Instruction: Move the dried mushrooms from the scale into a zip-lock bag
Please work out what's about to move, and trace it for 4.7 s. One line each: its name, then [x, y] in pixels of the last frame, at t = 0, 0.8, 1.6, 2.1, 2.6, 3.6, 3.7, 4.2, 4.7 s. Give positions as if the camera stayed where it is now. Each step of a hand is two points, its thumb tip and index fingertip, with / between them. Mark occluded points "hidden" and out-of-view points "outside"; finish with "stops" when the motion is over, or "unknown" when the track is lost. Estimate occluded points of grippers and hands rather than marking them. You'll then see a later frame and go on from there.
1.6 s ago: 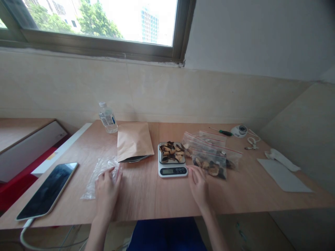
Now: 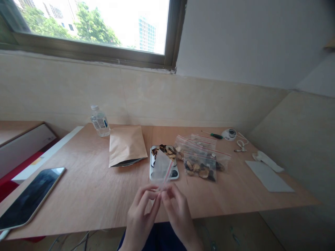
clear zip-lock bag: [163, 169] [146, 180] [146, 178] [150, 175] [144, 176] [142, 176] [142, 176] [143, 175] [140, 175]
dried mushroom pieces: [165, 152] [165, 152] [160, 154] [157, 155] [157, 153] [160, 152] [160, 151] [154, 149] [138, 170]
left hand: [156, 197]/[158, 201] [140, 181]/[141, 181] [140, 175]/[138, 184] [146, 169]/[146, 174] [138, 171]/[139, 178] [135, 172]/[135, 180] [134, 173]/[135, 180] [138, 169]/[138, 177] [133, 170]/[134, 176]
right hand: [165, 191]/[161, 197] [167, 161]/[167, 149] [171, 153]/[169, 150] [151, 160]/[152, 152] [156, 158]/[163, 148] [168, 155]/[165, 151] [168, 154]/[165, 150] [156, 146]/[155, 146] [145, 167]/[139, 165]

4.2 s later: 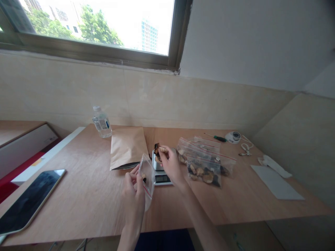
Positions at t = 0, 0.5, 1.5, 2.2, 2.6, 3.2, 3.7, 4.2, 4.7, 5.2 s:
clear zip-lock bag: [146, 181] [144, 181] [142, 182] [145, 182] [141, 183] [141, 183] [135, 185] [134, 185] [138, 186] [150, 179]
dried mushroom pieces: [158, 153] [142, 176] [140, 181] [144, 180] [140, 182] [139, 182] [133, 183] [132, 184] [136, 184] [149, 182]
left hand: [140, 173]/[140, 182] [135, 174]/[136, 180] [134, 177]/[133, 184] [137, 175]/[137, 182] [131, 176]/[131, 184] [130, 176]/[131, 184] [123, 180]/[123, 188] [121, 180]/[122, 186] [126, 177]/[127, 185] [137, 185]/[142, 188]
right hand: [159, 150]/[158, 148] [147, 172]/[142, 169] [162, 152]/[162, 153] [144, 162]/[142, 165] [160, 152]/[158, 148] [152, 158]/[152, 153] [152, 161]/[150, 155] [153, 154]/[152, 149] [155, 171]/[151, 164] [156, 189]/[157, 172]

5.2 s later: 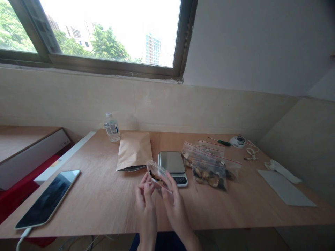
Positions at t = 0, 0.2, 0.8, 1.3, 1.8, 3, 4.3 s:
clear zip-lock bag: [159, 179] [162, 190] [169, 191] [169, 192] [171, 192] [171, 193] [168, 195]
dried mushroom pieces: [157, 181] [161, 193] [168, 196] [169, 197] [170, 197] [171, 197] [168, 199]
left hand: [147, 183]/[151, 187] [147, 183]/[143, 177] [152, 180]/[153, 182] [152, 180]/[153, 180] [155, 181]/[156, 181] [160, 184]/[162, 184] [165, 187]/[164, 183]
right hand: [164, 188]/[164, 172] [175, 184]/[165, 182] [185, 180]/[183, 182] [190, 180]/[185, 181] [191, 181]/[185, 183] [183, 183]/[182, 182] [171, 186]/[169, 184]

